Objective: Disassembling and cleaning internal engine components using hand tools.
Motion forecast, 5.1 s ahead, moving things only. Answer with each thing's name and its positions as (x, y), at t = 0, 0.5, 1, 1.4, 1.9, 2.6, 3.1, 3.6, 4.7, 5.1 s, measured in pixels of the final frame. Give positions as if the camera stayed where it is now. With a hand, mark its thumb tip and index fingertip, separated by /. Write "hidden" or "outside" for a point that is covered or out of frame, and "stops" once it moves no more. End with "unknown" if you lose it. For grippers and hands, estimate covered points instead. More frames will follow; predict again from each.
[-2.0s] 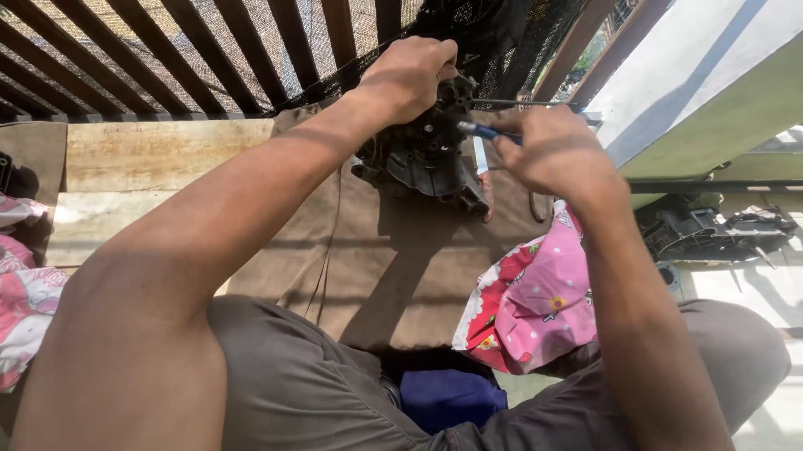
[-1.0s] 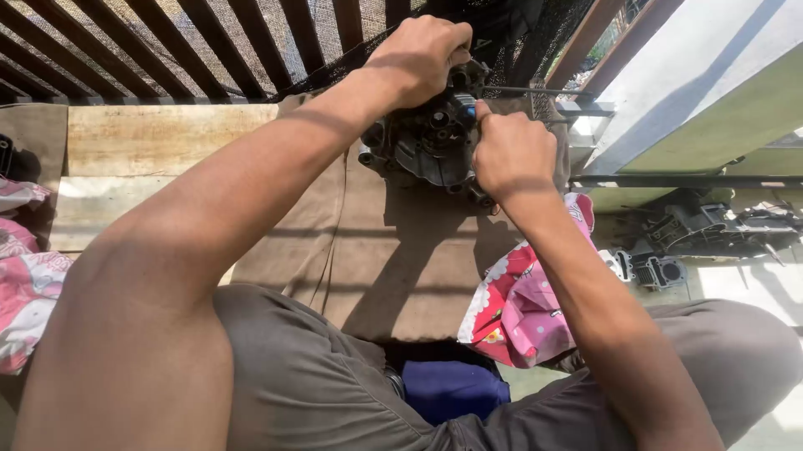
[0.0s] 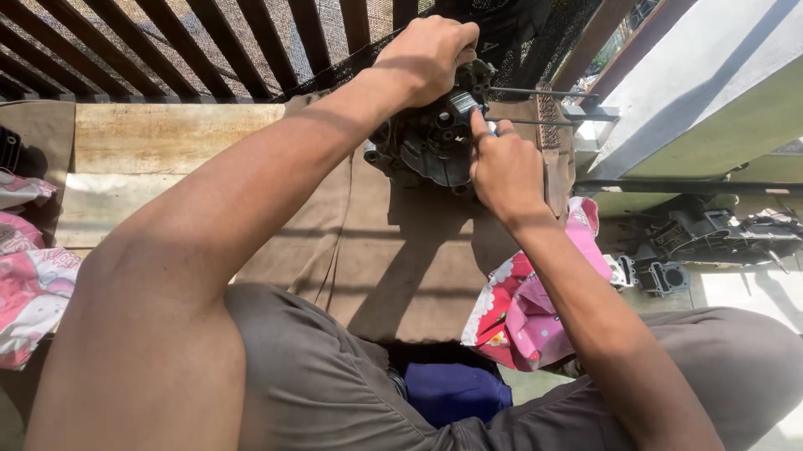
blue-handled paintbrush: (469, 111) (498, 112) (542, 163) (540, 139) (541, 181) stops
small steel-bladed knife: (501, 166) (501, 166) (501, 166) (501, 166) (500, 163) (514, 111) (495, 94) (493, 95) (515, 93) (531, 89)
right hand: (482, 148)/(476, 110) (492, 126)/(487, 104) (545, 160)/(537, 156) (559, 158)/(550, 153) (502, 175)/(515, 184) (546, 128)/(543, 111) (503, 104)/(498, 84) (503, 104)/(499, 86) (523, 100)/(516, 84) (532, 94)/(516, 83)

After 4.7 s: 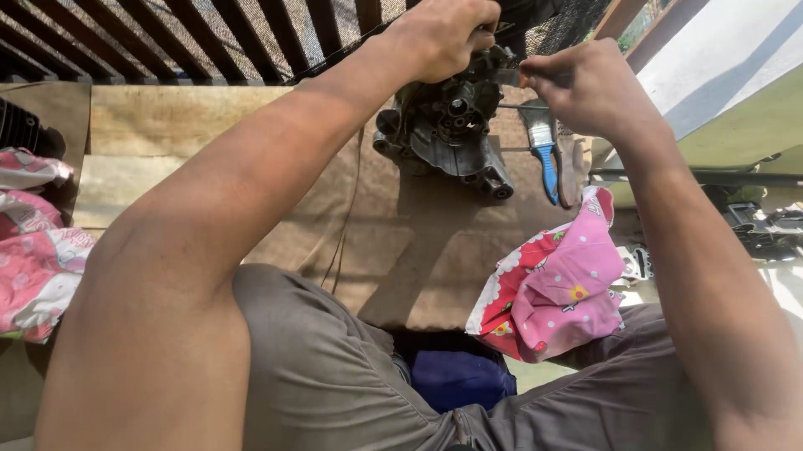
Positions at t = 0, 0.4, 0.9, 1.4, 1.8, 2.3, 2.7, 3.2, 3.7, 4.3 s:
small steel-bladed knife: (519, 78) (527, 75) (522, 89) (513, 86) (506, 84) (519, 98) (505, 90) (502, 90) (502, 110) (508, 89)
left hand: (489, 39)/(482, 39) (488, 39)/(480, 40) (487, 41)/(479, 42) (491, 42)/(479, 45) (490, 43)/(481, 43) (493, 45)/(486, 45) (519, 17)/(494, 28) (496, 27)/(460, 34) (497, 33)/(471, 38) (496, 30)/(460, 46)
right hand: (534, 85)/(527, 68) (543, 78)/(527, 67) (536, 99)/(524, 77) (522, 93)/(514, 76) (520, 95)/(512, 73) (523, 110)/(518, 88) (517, 111)/(505, 78) (510, 114)/(504, 80) (514, 118)/(508, 108) (526, 111)/(513, 83)

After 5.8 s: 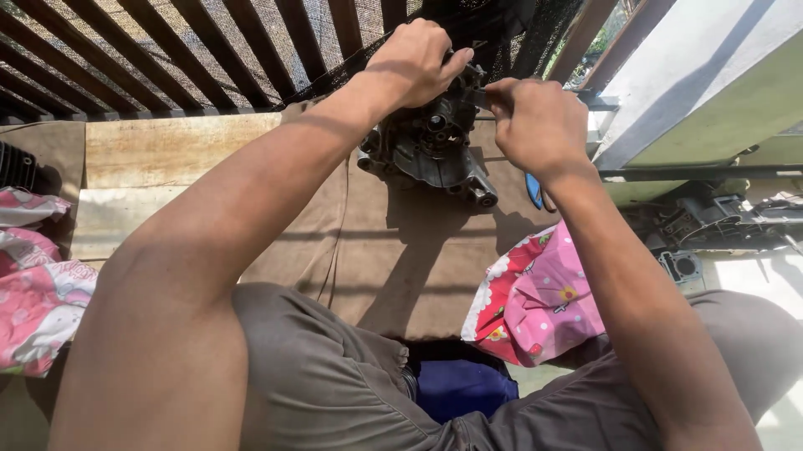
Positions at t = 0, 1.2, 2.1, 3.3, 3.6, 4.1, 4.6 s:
small steel-bladed knife: (493, 99) (467, 113) (483, 105) (482, 104) (476, 102) (483, 106) (476, 102)
right hand: (507, 109)/(494, 93) (478, 127)/(475, 114) (491, 111)/(481, 97) (490, 109)/(482, 96) (491, 104)/(476, 90) (491, 110)/(481, 92) (495, 114)/(481, 92)

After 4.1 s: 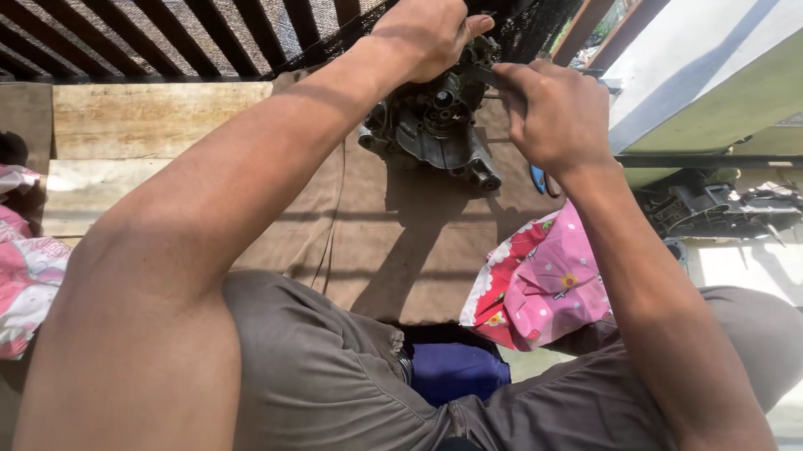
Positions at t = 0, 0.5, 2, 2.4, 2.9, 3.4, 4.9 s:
small steel-bladed knife: (499, 84) (491, 79) (493, 83) (491, 95) (485, 102) (496, 92) (486, 88)
left hand: (486, 19)/(442, 49) (488, 20)/(443, 51) (489, 23)/(441, 57) (484, 20)/(437, 54) (493, 6)/(435, 51) (493, 2)/(436, 55) (496, 9)/(434, 43)
right hand: (508, 89)/(498, 68) (511, 93)/(497, 67) (502, 90)/(500, 71) (500, 114)/(496, 80) (490, 115)/(487, 91) (499, 103)/(496, 79) (491, 102)/(488, 76)

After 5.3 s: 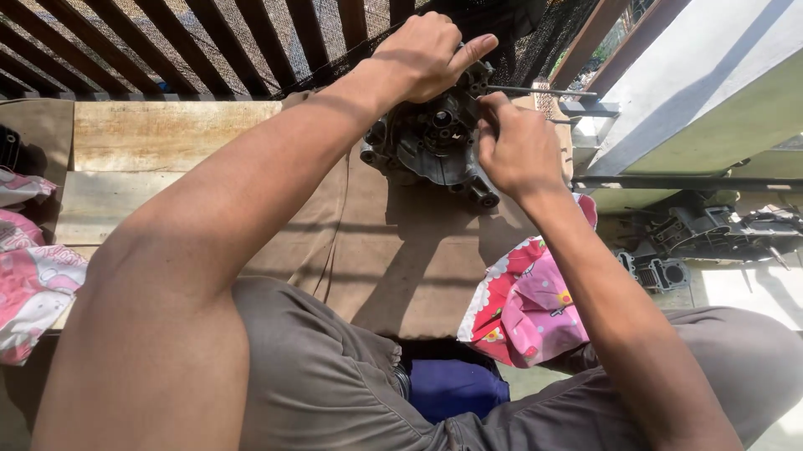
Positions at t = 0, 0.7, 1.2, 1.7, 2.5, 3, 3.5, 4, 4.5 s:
small steel-bladed knife: (483, 110) (492, 104) (488, 103) (481, 112) (491, 104) (479, 106) (491, 100) (465, 116) (489, 101)
right hand: (489, 125)/(487, 104) (497, 120)/(493, 101) (496, 120)/(493, 96) (486, 117)/(486, 105) (496, 115)/(490, 97) (487, 113)/(481, 104) (501, 114)/(496, 96) (476, 121)/(475, 109) (497, 117)/(493, 101)

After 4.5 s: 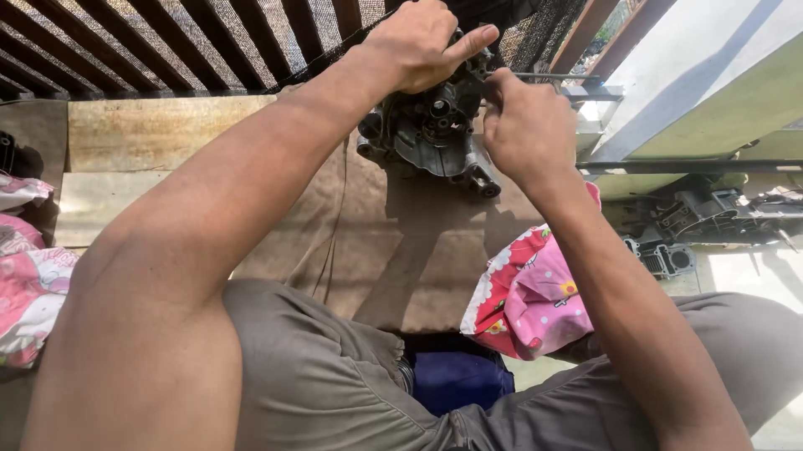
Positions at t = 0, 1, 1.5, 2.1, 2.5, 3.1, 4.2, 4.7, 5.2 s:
small steel-bladed knife: (489, 90) (482, 92) (503, 83) (483, 104) (468, 98) (479, 100) (466, 104) (464, 110) (453, 103)
left hand: (487, 36)/(437, 50) (491, 31)/(430, 54) (493, 29)/(428, 60) (493, 29)/(425, 61) (491, 32)/(433, 55) (492, 36)/(436, 52) (489, 33)/(429, 57) stops
right hand: (497, 106)/(493, 89) (493, 106)/(484, 80) (524, 96)/(517, 79) (492, 113)/(488, 98) (477, 121)/(472, 89) (489, 117)/(482, 106) (467, 134)/(470, 115) (460, 144)/(463, 111) (446, 147)/(457, 110)

